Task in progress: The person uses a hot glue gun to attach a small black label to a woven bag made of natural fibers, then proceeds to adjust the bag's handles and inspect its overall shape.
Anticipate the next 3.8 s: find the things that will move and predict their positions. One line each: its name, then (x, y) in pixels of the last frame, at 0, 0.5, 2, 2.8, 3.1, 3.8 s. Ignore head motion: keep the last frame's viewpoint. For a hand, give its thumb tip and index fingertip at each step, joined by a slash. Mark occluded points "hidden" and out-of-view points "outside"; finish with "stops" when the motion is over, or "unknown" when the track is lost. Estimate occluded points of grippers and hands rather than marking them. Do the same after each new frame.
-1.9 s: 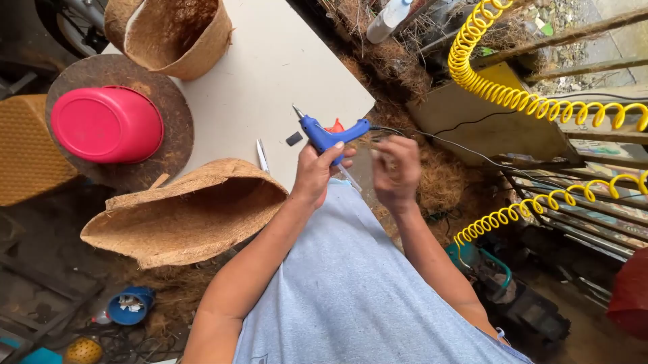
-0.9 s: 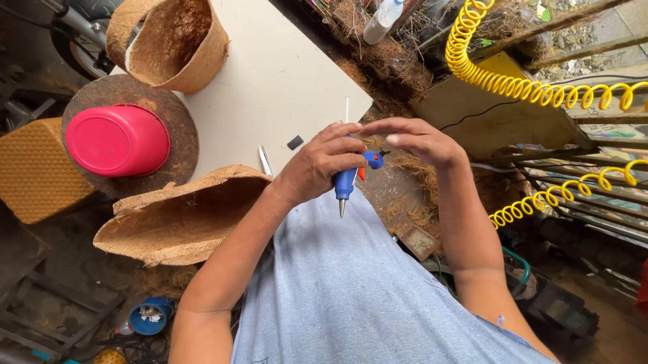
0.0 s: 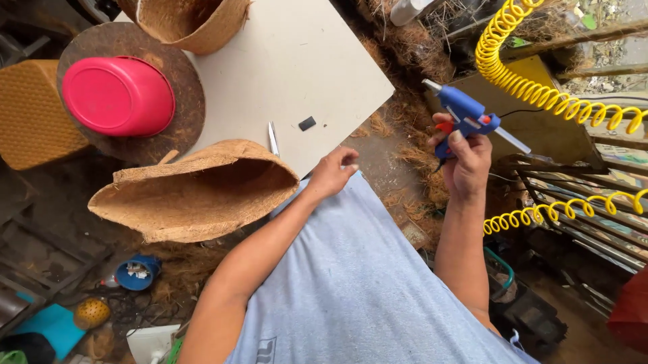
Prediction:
blue hot glue gun: (466, 111) (409, 150) (240, 292) (198, 306) (200, 300) (186, 299)
small black label: (307, 123) (308, 119) (135, 277) (101, 292) (89, 296) (84, 293)
left hand: (356, 168)/(358, 155) (307, 128)/(303, 117) (156, 267)/(136, 257) (124, 279)/(102, 271) (119, 280)/(96, 278) (117, 274)/(92, 275)
right hand: (454, 133)/(451, 115) (407, 168)/(404, 159) (235, 312)/(245, 263) (199, 322)/(200, 281) (200, 316)/(204, 279) (184, 313)/(187, 277)

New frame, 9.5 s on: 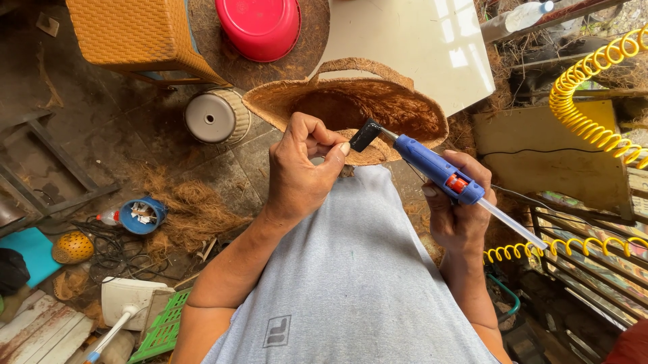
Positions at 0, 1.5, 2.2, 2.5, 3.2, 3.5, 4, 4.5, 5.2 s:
blue hot glue gun: (438, 169) (429, 175) (424, 178) (420, 180) (415, 181) (413, 181) (411, 180) stops
right hand: (426, 183)/(450, 154) (419, 188)/(441, 160) (416, 190)/(436, 163) (415, 192)/(434, 164) (409, 194)/(427, 166) (407, 193)/(426, 165) (405, 191)/(422, 164) (402, 192)/(424, 161) (404, 185)/(425, 157)

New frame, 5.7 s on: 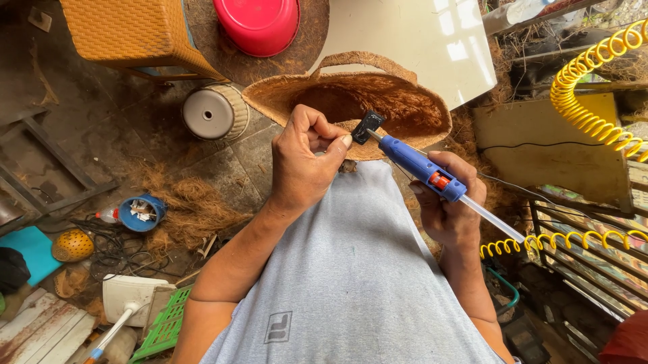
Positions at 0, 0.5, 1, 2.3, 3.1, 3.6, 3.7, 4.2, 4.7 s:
blue hot glue gun: (422, 168) (430, 164) (433, 165) (428, 166) (421, 177) stops
right hand: (414, 178)/(435, 150) (420, 176)/(444, 149) (421, 176)/(445, 152) (417, 177)/(442, 151) (415, 187)/(434, 161) (413, 193)/(430, 165) (413, 195)/(430, 166) (412, 192)/(435, 160) (412, 187)/(434, 158)

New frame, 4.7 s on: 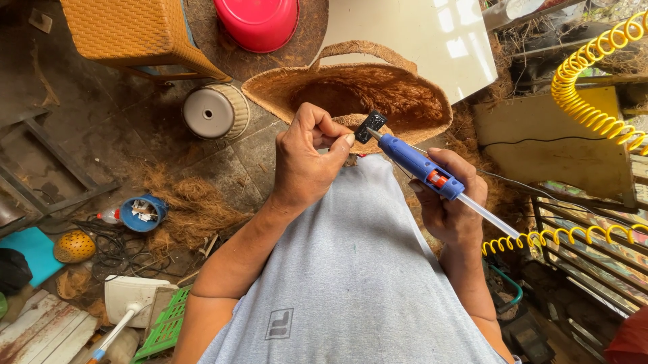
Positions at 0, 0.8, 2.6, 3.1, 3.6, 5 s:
blue hot glue gun: (421, 167) (423, 169) (426, 166) (428, 165) (429, 165) (562, 128)
small black label: (370, 126) (366, 126) (368, 126) (367, 126) (367, 125) (375, 138)
left hand: (346, 136)/(330, 132) (343, 134)/(328, 132) (344, 134)/(328, 130) (343, 135)/(327, 132) (344, 135)/(328, 130) (353, 147)/(328, 135)
right hand: (414, 176)/(436, 146) (415, 177)/(435, 150) (417, 174)/(439, 148) (419, 176)/(443, 147) (419, 178)/(447, 146) (541, 153)/(561, 122)

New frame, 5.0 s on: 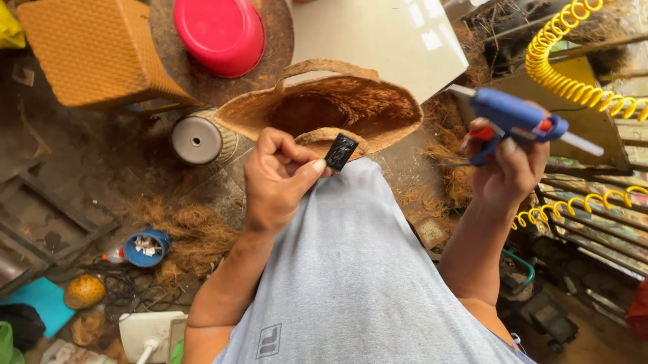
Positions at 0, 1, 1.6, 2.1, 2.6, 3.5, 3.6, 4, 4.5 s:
blue hot glue gun: (511, 117) (465, 63) (428, 45) (432, 52) (428, 55) stops
small black label: (340, 152) (422, 133) (451, 116) (447, 117) (442, 115) (421, 151) (420, 154) (412, 163) (390, 118)
left hand: (321, 163)/(295, 156) (407, 145)/(374, 146) (437, 128)/(406, 127) (431, 127)/(403, 123) (426, 125)/(399, 120) (397, 158)/(378, 144) (396, 161)/(378, 147) (390, 168)/(373, 152) (306, 125)/(307, 114)
right hand: (504, 140)/(519, 108) (446, 72)/(473, 58) (419, 60)/(429, 44) (424, 72)/(438, 50) (468, 80)/(473, 76) (447, 128)/(444, 141) (445, 132)/(444, 145) (436, 145)/(437, 153) (409, 110)/(413, 112)

